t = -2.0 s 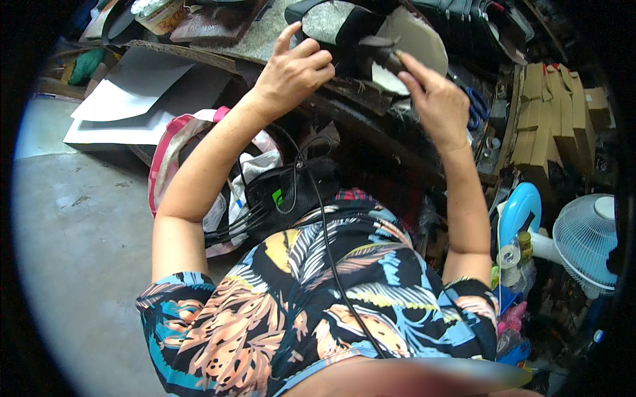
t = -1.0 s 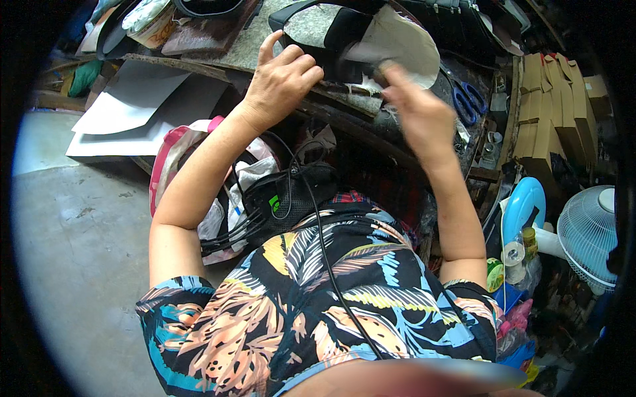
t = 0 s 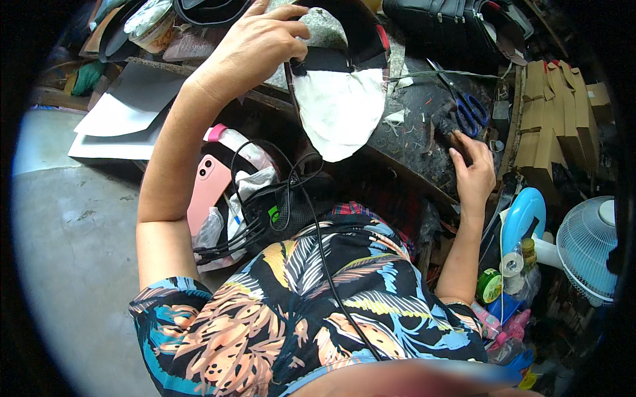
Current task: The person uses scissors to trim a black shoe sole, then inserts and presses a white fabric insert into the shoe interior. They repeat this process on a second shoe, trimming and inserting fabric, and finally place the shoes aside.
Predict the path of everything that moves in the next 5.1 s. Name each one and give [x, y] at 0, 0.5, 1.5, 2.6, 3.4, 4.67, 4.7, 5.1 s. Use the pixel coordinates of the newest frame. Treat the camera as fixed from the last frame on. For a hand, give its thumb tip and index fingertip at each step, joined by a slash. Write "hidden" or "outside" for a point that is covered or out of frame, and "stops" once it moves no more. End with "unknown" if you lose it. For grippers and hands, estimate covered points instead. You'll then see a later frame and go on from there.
black shoe upper with rounded white lining: [338, 79] [354, 77] [354, 77] [361, 84] [340, 81] [347, 90] [348, 86] [349, 81]
wooden-handled hammer: [453, 141] [455, 143] [459, 147] [459, 147] [466, 117] [463, 85] [467, 87] [448, 132]
left hand: [289, 55]/[305, 49] [360, 122]/[377, 100] [361, 115]/[377, 98] [357, 103]/[378, 83] [290, 66]/[286, 36] [299, 65]/[304, 17] [297, 64]/[303, 17] [293, 90]/[339, 53]
right hand: [457, 150]/[461, 132] [402, 67]/[387, 50] [386, 72]/[387, 68] [380, 98]/[375, 83] [468, 131]/[476, 111] [460, 110]/[460, 83] [470, 114]/[469, 84] [450, 136]/[455, 119]

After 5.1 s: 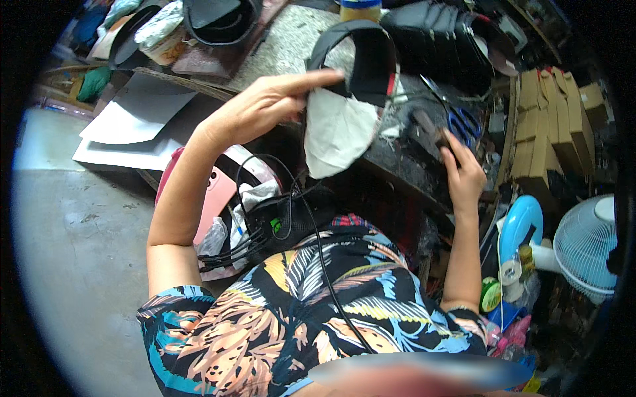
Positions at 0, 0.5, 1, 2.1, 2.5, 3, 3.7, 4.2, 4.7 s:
black shoe upper with rounded white lining: [348, 99] [278, 24] [197, 22] [229, 14] outside stops
yellow glue jar with blue rim: [360, 9] [360, 9] [360, 9] [360, 9] [360, 9] [347, 2] outside [317, 7] [317, 7]
left hand: [296, 107]/[339, 73] [245, 25]/[248, 8] [159, 17]/[160, 18] [221, 2]/outside [376, 39]/[391, 13] [392, 5]/outside [341, 3]/outside [413, 55]/[441, 28] [439, 56]/[475, 48]
right hand: [444, 149]/[448, 132] [438, 151]/[445, 134] [353, 107]/[338, 84] [315, 135]/[305, 119] [437, 130]/[439, 113] [451, 92]/[463, 66] [418, 94]/[425, 73] [484, 13]/[484, 10] [474, 52]/[469, 45]

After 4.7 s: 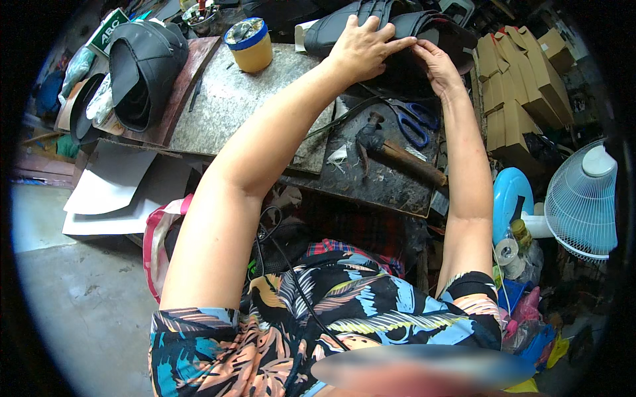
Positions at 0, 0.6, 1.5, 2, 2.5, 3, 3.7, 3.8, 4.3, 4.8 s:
black shoe upper with frayed white lining: [442, 42] [438, 37] [453, 49] [335, 108] [309, 141] [319, 148] [335, 123] [345, 132] [325, 123] [334, 132]
left hand: [379, 60]/[411, 40] [371, 58]/[400, 30] [325, 123]/[331, 82] [272, 89]/[303, 91] [283, 126]/[260, 99] [309, 157]/[304, 135] [333, 131]/[317, 120] [345, 143]/[332, 132] [321, 113]/[312, 105] [301, 122]/[305, 112]
right hand: [413, 44]/[407, 38] [406, 22]/[403, 27] [501, 52]/[488, 36] [411, 123]/[383, 111] [356, 152]/[360, 128] [338, 159]/[340, 143] [335, 163]/[324, 153] [322, 155]/[309, 142] [330, 149]/[320, 138] [365, 131]/[366, 123]

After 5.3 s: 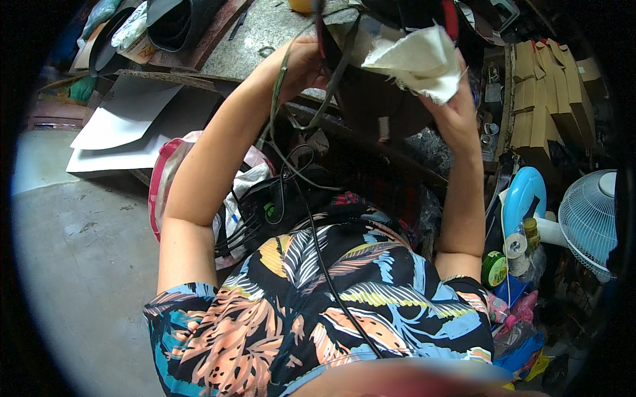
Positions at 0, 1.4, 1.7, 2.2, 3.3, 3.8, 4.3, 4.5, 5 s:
black shoe upper with frayed white lining: [388, 65] [341, 74] [355, 90] [350, 77] [355, 82] [356, 79] [357, 81] [361, 81] [365, 84]
thin green strip: [278, 99] [252, 64] stops
left hand: [336, 45]/[343, 54] [335, 90]/[338, 80] [336, 94]/[345, 74] [341, 58]/[350, 52] [358, 90]/[364, 54] [359, 89]/[354, 57] [361, 91]/[368, 70] [360, 93]/[368, 76] [371, 78]/[366, 58]
right hand: [412, 93]/[433, 41] [375, 54]/[377, 29] [360, 89]/[360, 67] [347, 64]/[348, 55] [369, 80]/[384, 72] [390, 72]/[390, 73] [394, 73]/[393, 64] [384, 72]/[387, 60] [384, 70]/[390, 63]

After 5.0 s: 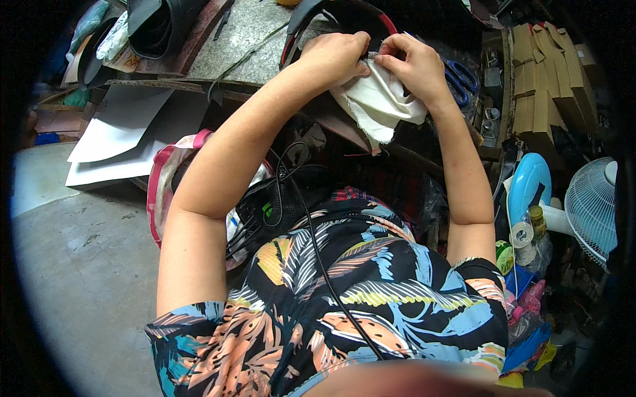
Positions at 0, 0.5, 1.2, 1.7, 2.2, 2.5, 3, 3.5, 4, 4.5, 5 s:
black shoe upper with frayed white lining: [358, 74] [359, 78] [349, 58] [348, 58] [347, 59] [349, 61] [344, 62] [343, 58] [341, 59] stops
left hand: [364, 68]/[357, 48] [366, 102]/[375, 69] [331, 72]/[324, 45] [323, 44]/[316, 37] [300, 38]/[307, 48] [309, 39]/[310, 40] [297, 60]/[297, 46] [306, 61]/[297, 51] [303, 53]/[294, 51] [312, 54]/[319, 41] [309, 49]/[308, 47]
right hand: [376, 59]/[382, 52] [382, 49]/[386, 44] [376, 33]/[364, 17] [347, 72]/[339, 53] [348, 72]/[347, 48] [354, 60]/[348, 50] [358, 69]/[349, 50] [351, 67]/[331, 50] [344, 71]/[321, 57] [343, 72]/[323, 62] [340, 72]/[319, 65]

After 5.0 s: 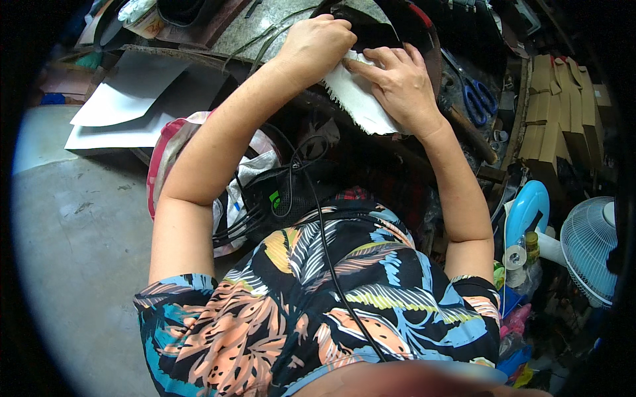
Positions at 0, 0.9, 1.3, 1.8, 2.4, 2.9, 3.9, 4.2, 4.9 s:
blue-handled scissors: [471, 92] [471, 92] [471, 92] [471, 92] [471, 92] [471, 92] [471, 94] [471, 94] [409, 61]
black shoe upper with frayed white lining: [373, 65] [369, 61] [331, 57] [329, 59] [338, 57] [338, 56] [333, 53] stops
thin green strip: [260, 40] [261, 31] [244, 26] stops
left hand: [342, 44]/[340, 42] [327, 54]/[343, 52] [345, 49]/[342, 32] [343, 81]/[346, 33] [347, 83]/[368, 62] [345, 40]/[345, 33] [344, 32]/[337, 29] [347, 29]/[342, 25] [347, 29]/[342, 25]
right hand: [369, 73]/[349, 62] [407, 39]/[399, 25] [374, 39]/[373, 27] [355, 42]/[365, 27] [373, 35]/[374, 37] [369, 38]/[374, 38] [430, 41]/[426, 33] [479, 106]/[486, 95] [429, 77]/[440, 58]

